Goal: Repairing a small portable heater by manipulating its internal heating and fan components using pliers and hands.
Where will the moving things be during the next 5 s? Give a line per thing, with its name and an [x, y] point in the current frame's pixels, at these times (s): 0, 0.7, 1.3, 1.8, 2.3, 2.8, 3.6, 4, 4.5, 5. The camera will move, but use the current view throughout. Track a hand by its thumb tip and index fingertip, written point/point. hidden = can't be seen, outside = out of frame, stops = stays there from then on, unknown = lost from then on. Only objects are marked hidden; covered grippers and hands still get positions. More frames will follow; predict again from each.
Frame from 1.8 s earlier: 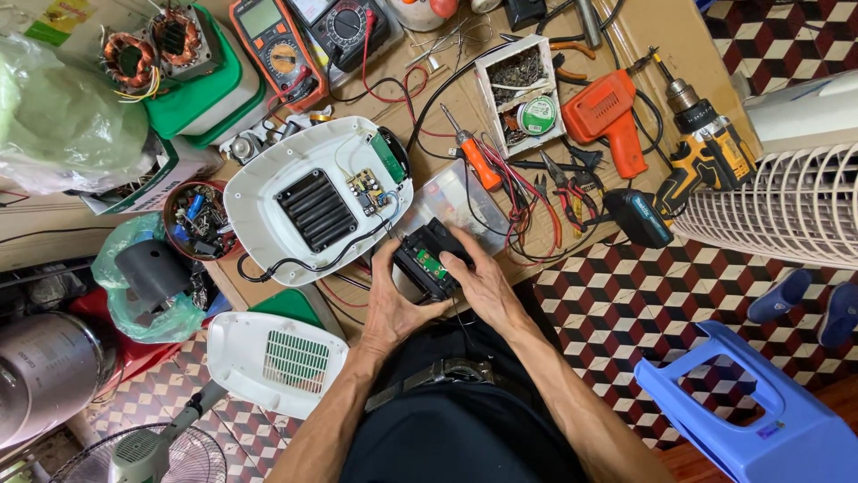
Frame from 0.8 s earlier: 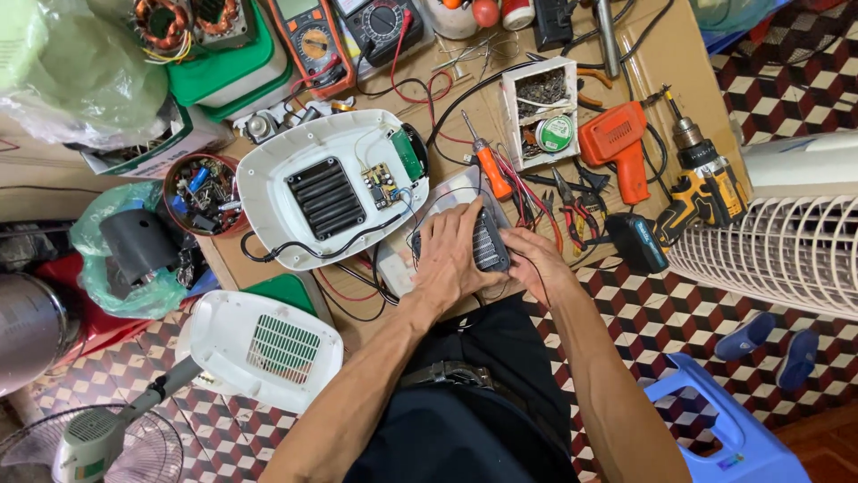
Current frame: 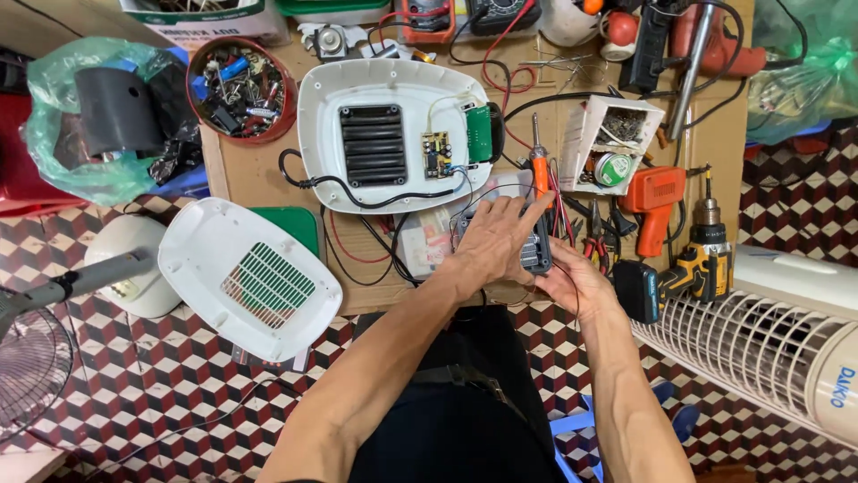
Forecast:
black heating element and fan assembly: [520, 244] [517, 247] [505, 242] [506, 239] [513, 238] [513, 236] [514, 231] [510, 236] [496, 245] [494, 244]
left hand: [526, 285]/[550, 190] [523, 296]/[532, 204] [509, 286]/[514, 200] [509, 285]/[514, 201] [514, 283]/[526, 194] [511, 276]/[528, 190] [517, 274]/[479, 194] [485, 253]/[482, 206] [476, 246]/[467, 220] [487, 261]/[466, 219]
right hand: [551, 243]/[538, 236] [550, 249]/[546, 241] [532, 249]/[533, 237] [541, 251]/[536, 243] [545, 244]/[536, 239] [543, 238]/[524, 237] [503, 256]/[549, 213] [498, 259]/[546, 220] [484, 273]/[537, 225] [487, 275]/[536, 223]

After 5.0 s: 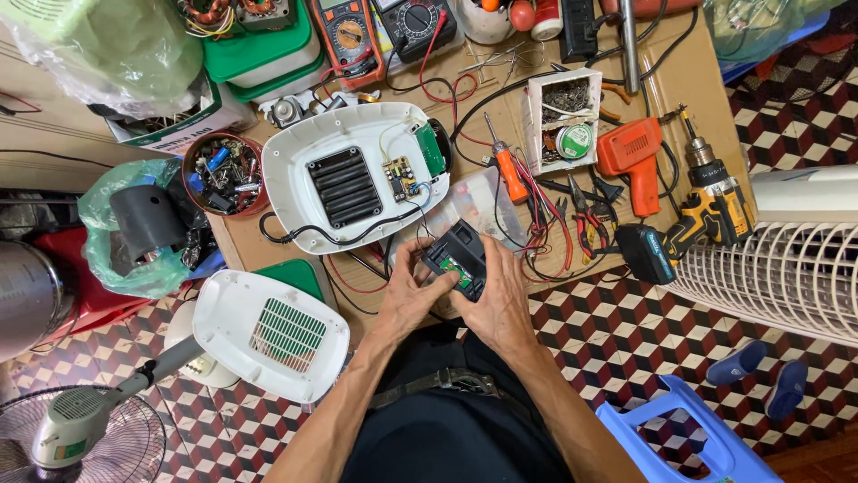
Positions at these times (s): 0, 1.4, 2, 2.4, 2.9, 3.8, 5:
black heating element and fan assembly: [457, 260] [458, 255] [456, 255] [457, 257] [459, 261] [474, 272] [470, 268]
left hand: [455, 278]/[431, 242] [464, 284]/[438, 261] [464, 286]/[438, 263] [460, 286]/[439, 256] [428, 297]/[413, 265] [435, 289]/[448, 259] [449, 283]/[444, 256]
right hand: [455, 291]/[486, 232] [459, 284]/[484, 229] [456, 282]/[482, 229] [449, 285]/[486, 230] [450, 289]/[487, 235] [516, 263]/[495, 253] [520, 248]/[492, 243]

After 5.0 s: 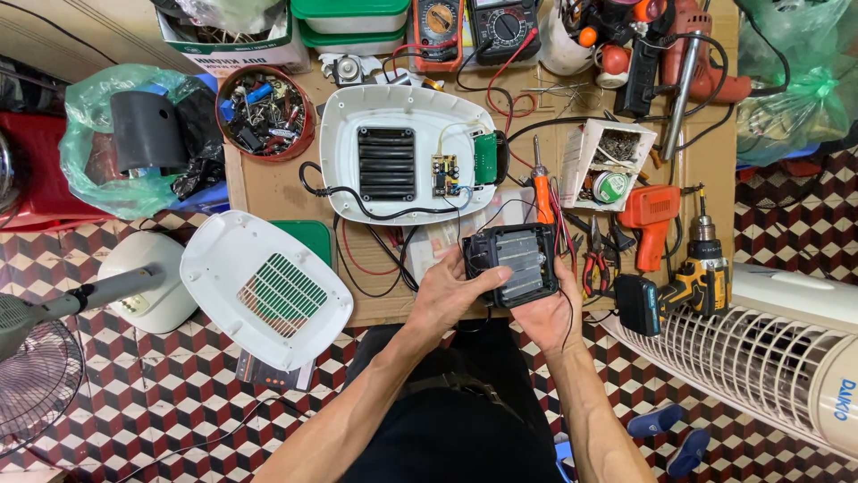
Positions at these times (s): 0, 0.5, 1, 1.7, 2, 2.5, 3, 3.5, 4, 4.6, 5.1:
black heating element and fan assembly: [511, 266] [502, 268] [488, 255] [483, 257] [484, 256] [486, 253] [489, 251] [489, 251] [491, 251] [485, 252] [482, 253]
left hand: [503, 272]/[491, 247] [475, 281]/[477, 262] [458, 261]/[465, 254] [459, 266]/[448, 245] [458, 265]/[449, 245] [459, 262]/[453, 244] [463, 261]/[456, 244] [462, 260]/[455, 242] [462, 261]/[457, 244] [456, 261]/[443, 241] [439, 255]/[443, 248]
right hand: [559, 259]/[530, 248] [545, 257]/[520, 253] [529, 249]/[512, 252] [525, 256]/[529, 248] [519, 257]/[529, 247] [521, 252]/[531, 246] [524, 251]/[536, 245] [525, 251]/[536, 244] [526, 251]/[537, 246] [538, 253]/[543, 242] [534, 241]/[520, 240]

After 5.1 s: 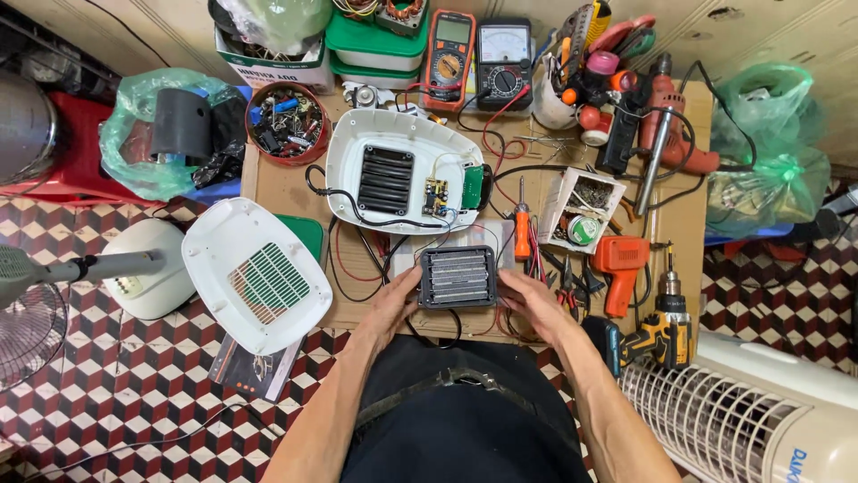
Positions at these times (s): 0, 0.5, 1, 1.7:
black heating element and fan assembly: [459, 276] [463, 278] [469, 286] [453, 256]
left hand: [418, 269]/[424, 267] [429, 276]/[440, 276] [433, 299]/[431, 276] [408, 256]/[426, 255]
right hand: [507, 272]/[496, 272] [494, 274]/[487, 275] [504, 272]/[489, 267] [491, 244]/[477, 250]

